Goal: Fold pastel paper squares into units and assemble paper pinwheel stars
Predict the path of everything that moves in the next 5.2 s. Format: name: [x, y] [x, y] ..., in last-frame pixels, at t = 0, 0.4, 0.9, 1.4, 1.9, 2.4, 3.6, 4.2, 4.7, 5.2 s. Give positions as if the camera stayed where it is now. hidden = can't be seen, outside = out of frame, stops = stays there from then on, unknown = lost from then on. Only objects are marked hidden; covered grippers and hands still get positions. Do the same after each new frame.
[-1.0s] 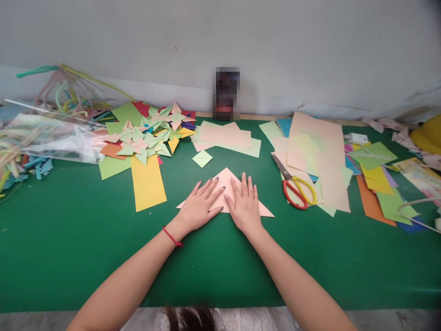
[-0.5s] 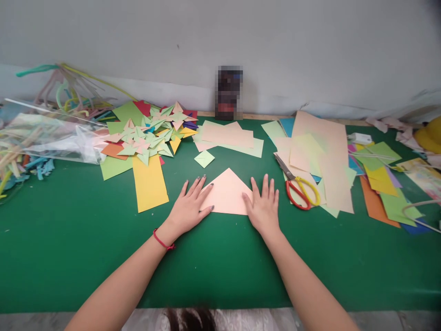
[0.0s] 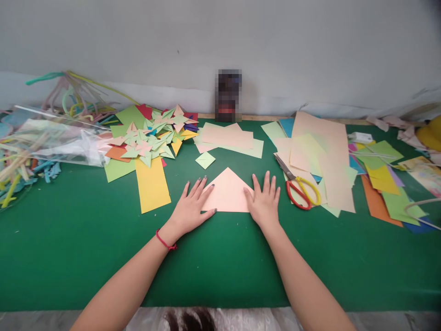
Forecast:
pale pink folded paper triangle: [228, 194] [228, 194] [228, 194] [228, 194] [228, 194] [227, 189] [231, 181] [230, 181] [235, 186] [230, 213]

